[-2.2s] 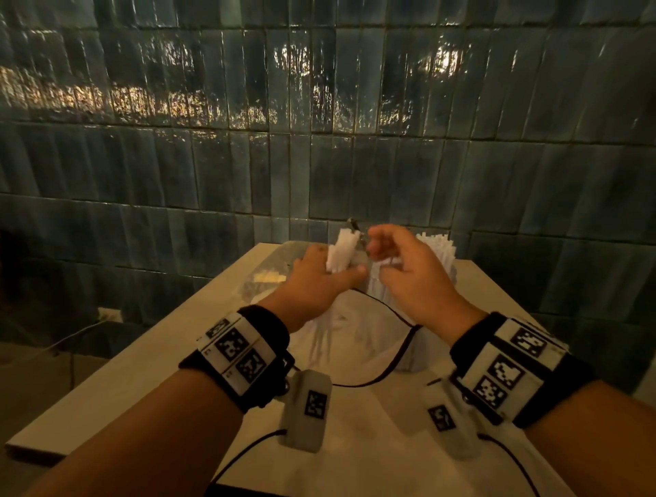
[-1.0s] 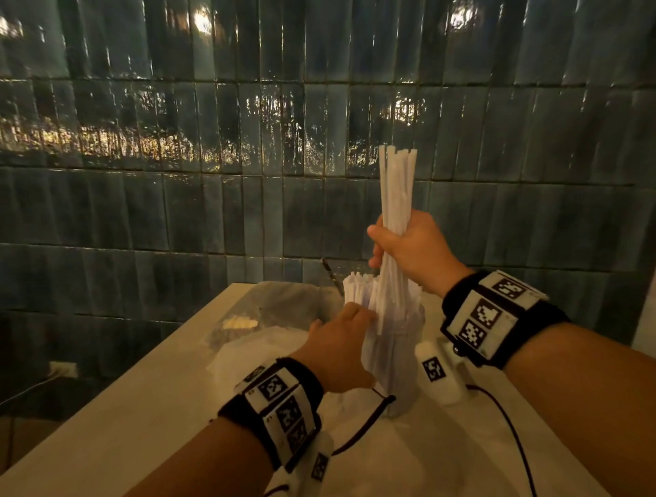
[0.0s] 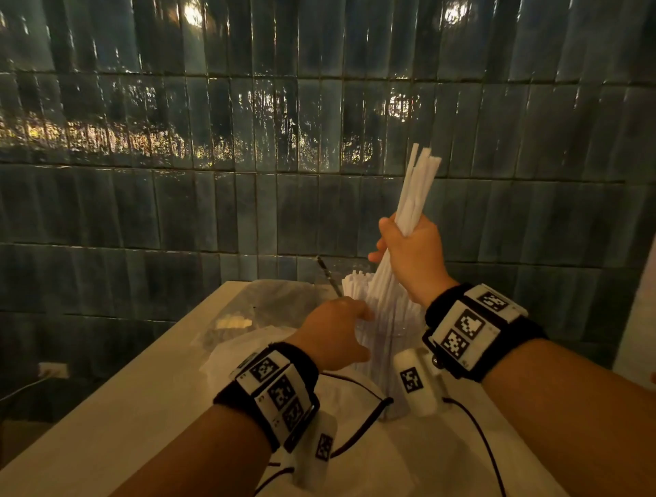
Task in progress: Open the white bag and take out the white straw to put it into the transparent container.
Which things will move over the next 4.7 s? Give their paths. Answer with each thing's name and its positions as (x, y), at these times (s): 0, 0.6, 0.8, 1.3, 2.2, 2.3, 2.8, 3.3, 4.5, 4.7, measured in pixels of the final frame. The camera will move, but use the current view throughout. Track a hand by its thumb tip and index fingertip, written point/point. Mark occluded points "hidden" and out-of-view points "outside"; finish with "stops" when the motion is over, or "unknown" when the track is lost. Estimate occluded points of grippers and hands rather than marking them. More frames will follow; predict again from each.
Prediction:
thick bunch of white straws: (403, 227) (411, 237) (413, 240) (410, 239) (384, 287) (383, 286) (381, 286) (380, 284) hidden hidden
left hand: (372, 348)/(375, 312) (374, 358)/(375, 315) (374, 363)/(375, 317) (356, 353)/(376, 320) (363, 348)/(377, 318) stops
right hand: (383, 216)/(386, 220) (392, 226)/(395, 228) (395, 230)/(397, 232) (395, 224)/(397, 229) (355, 281)/(365, 270) (355, 278)/(363, 270) (362, 278)/(377, 258) (359, 212)/(391, 174) (355, 257)/(356, 260) (360, 308)/(355, 296)

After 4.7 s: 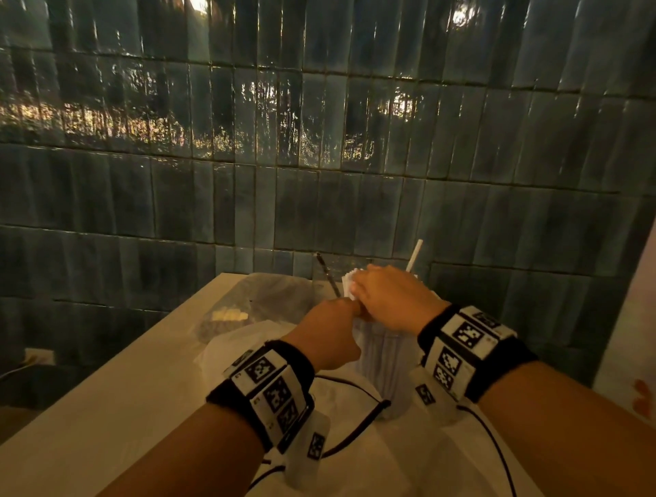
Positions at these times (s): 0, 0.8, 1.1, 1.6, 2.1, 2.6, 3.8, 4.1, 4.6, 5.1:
white zip bag for white straws: (254, 344) (254, 344) (254, 344) (254, 344) (254, 344) (254, 344) (254, 344) (274, 370) (257, 359) (266, 348)
transparent container of white straws: (386, 356) (385, 353) (387, 353) (386, 352) (387, 352) (384, 350) (372, 358) (378, 328) stops
left hand: (357, 345)/(372, 313) (355, 345)/(374, 316) (355, 345)/(373, 317) (355, 345)/(374, 314) (359, 342)/(372, 318) (357, 340)/(371, 318) (293, 404)/(300, 380) (257, 363)/(263, 329) (214, 366)/(220, 337) (248, 353)/(234, 336)
right hand: (359, 304)/(353, 293) (369, 272)/(361, 254) (393, 266)/(387, 249) (384, 272)/(382, 264) (364, 285)/(356, 269) (346, 256)/(361, 254) (337, 311)/(324, 305) (306, 385)/(279, 384) (278, 403)/(273, 365) (271, 395)/(254, 349)

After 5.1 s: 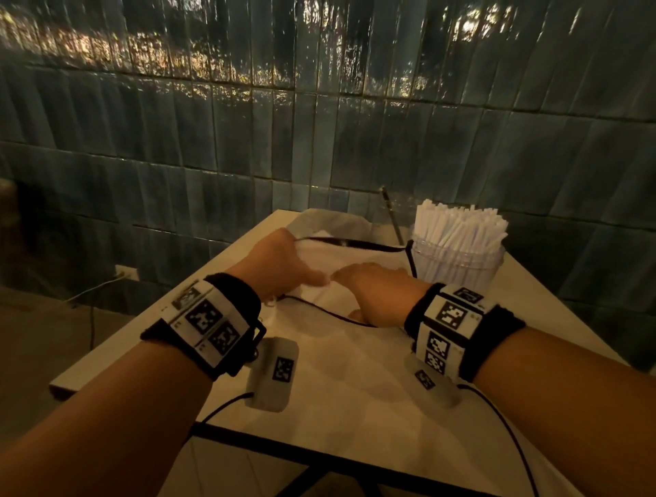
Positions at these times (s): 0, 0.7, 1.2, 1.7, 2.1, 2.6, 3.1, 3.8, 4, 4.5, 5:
thin bunch of white straws: hidden hidden hidden hidden (330, 252) (367, 243) (374, 231) (481, 166) (504, 149) (488, 180) (468, 214)
white zip bag for white straws: (338, 272) (353, 244) (343, 250) (350, 244) (339, 250) (343, 257) (367, 287) (331, 282) stops
transparent container of white straws: (456, 264) (456, 264) (456, 264) (456, 264) (456, 264) (456, 264) (456, 264) (453, 286) stops
left hand: (327, 271)/(314, 255) (342, 240)/(329, 214) (313, 265)/(300, 263) (301, 264)/(312, 260) (294, 245)/(305, 249) (312, 234)/(317, 241) (317, 250)/(326, 250) (442, 289)/(445, 232) (448, 289)/(452, 239) (444, 288)/(452, 245) (452, 285)/(457, 242)
right hand: (346, 312)/(328, 271) (347, 286)/(322, 247) (335, 266)/(332, 265) (338, 259)/(335, 249) (326, 265)/(316, 246) (348, 261)/(358, 266) (339, 228)/(344, 243) (450, 143)/(459, 165) (478, 122)/(485, 144) (480, 142)/(484, 160) (440, 196)/(450, 191)

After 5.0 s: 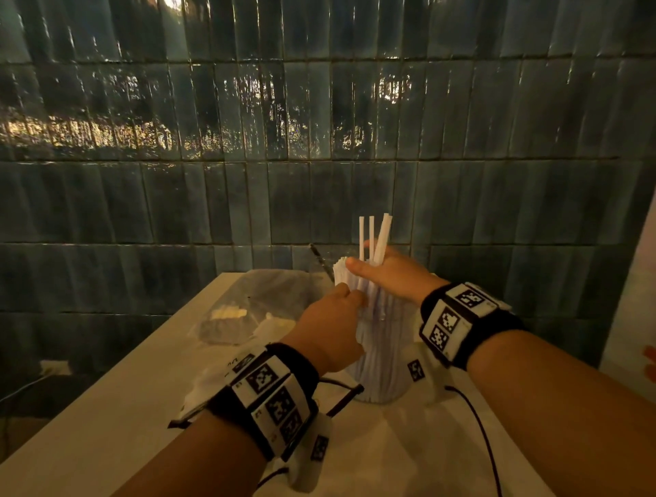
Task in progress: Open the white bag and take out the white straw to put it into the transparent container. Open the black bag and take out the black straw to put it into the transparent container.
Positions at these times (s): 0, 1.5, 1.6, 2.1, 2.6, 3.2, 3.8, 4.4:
white zip bag for white straws: (236, 364) (236, 364) (236, 364) (236, 364) (236, 364) (276, 389) (233, 397) (221, 396)
transparent container of white straws: (378, 338) (381, 341) (381, 342) (379, 340) (379, 340) (373, 341) (414, 362) (453, 326)
left hand: (368, 340)/(369, 296) (357, 336)/(370, 298) (356, 334)/(366, 303) (355, 341)/(368, 302) (356, 355)/(368, 303) (303, 482)/(295, 429) (245, 482)/(242, 439) (257, 393)/(241, 373)
right hand: (343, 257)/(360, 246) (338, 265)/(350, 250) (345, 263)/(340, 254) (351, 265)/(341, 256) (341, 277)/(340, 258) (360, 321)/(329, 298) (395, 359)/(364, 317) (379, 338)/(347, 305)

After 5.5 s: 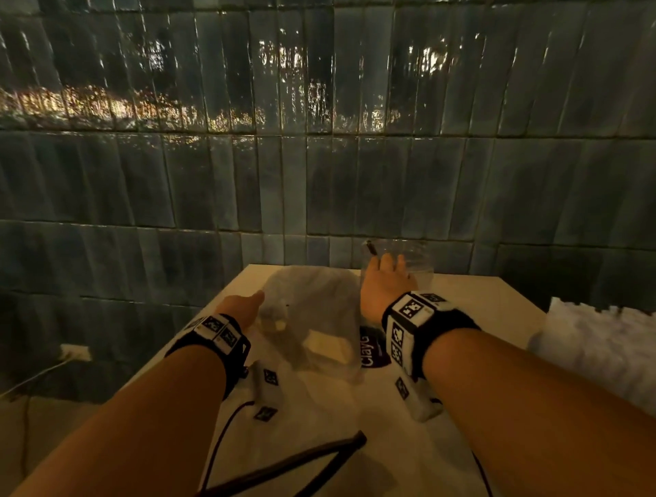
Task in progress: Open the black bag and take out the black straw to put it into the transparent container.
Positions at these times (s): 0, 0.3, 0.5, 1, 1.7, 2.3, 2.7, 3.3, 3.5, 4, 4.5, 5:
transparent container with one black straw: (402, 275) (404, 276) (407, 276) (422, 292) (448, 444) hidden hidden hidden hidden hidden hidden hidden
frosted zip bag of black straws: (311, 318) (314, 318) (317, 314) (314, 284) (289, 238) (290, 330) (311, 354) (346, 444) (361, 457) outside outside (371, 478)
left hand: (262, 290)/(247, 305) (275, 303)/(250, 316) (279, 315)/(261, 321) (308, 281)/(294, 284) (290, 273)/(275, 254) outside/(254, 376) outside/(268, 395) (344, 433)/(249, 313) (359, 443)/(253, 321) (380, 440)/(357, 319) (237, 380)/(250, 432) (131, 328)/(156, 343)
right hand: (369, 288)/(377, 255) (372, 282)/(377, 265) (372, 275)/(377, 264) (378, 262)/(382, 261) (391, 352)/(394, 351) (341, 286)/(403, 207) (339, 314)/(423, 224) (380, 445)/(409, 344) (394, 465)/(460, 344) (310, 379)/(275, 263) (296, 377)/(279, 341) (558, 256)/(536, 269)

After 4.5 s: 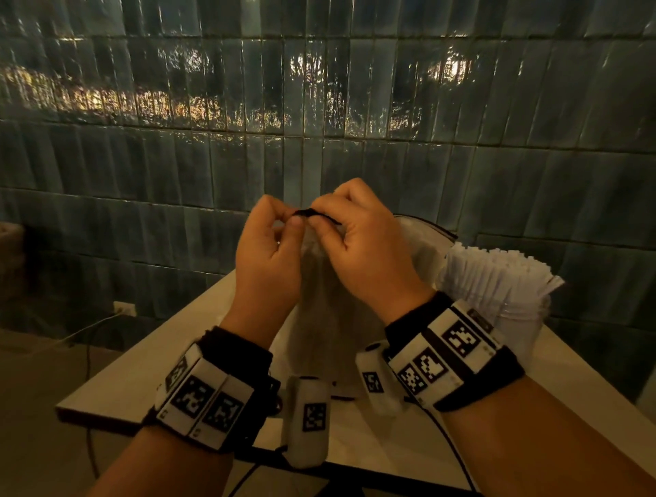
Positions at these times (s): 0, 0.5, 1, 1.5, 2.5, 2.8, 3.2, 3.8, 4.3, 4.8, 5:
frosted zip bag of black straws: (343, 305) (340, 302) (340, 302) (337, 302) (340, 318) (342, 329) (342, 342) (327, 341) (347, 344) stops
bunch of wrapped black straws: hidden hidden hidden hidden (346, 255) (346, 255) (346, 255) (332, 269) (362, 278) (376, 279) (375, 278)
left hand: (295, 211)/(298, 225) (240, 223)/(254, 226) (331, 294)/(287, 229) (320, 290)/(299, 256) (327, 343)/(314, 285) (333, 304)/(295, 222) (316, 332)/(309, 277) (322, 269)/(287, 181) (395, 271)/(401, 227) (386, 263)/(386, 252) (374, 260)/(379, 258)
right hand: (310, 214)/(305, 211) (433, 205)/(428, 214) (404, 228)/(415, 218) (346, 305)/(375, 259) (356, 311)/(374, 258) (361, 339)/(370, 277) (373, 292)/(394, 250) (343, 282)/(351, 244) (370, 283)/(376, 247) (373, 289)/(374, 274) (363, 305)/(363, 285)

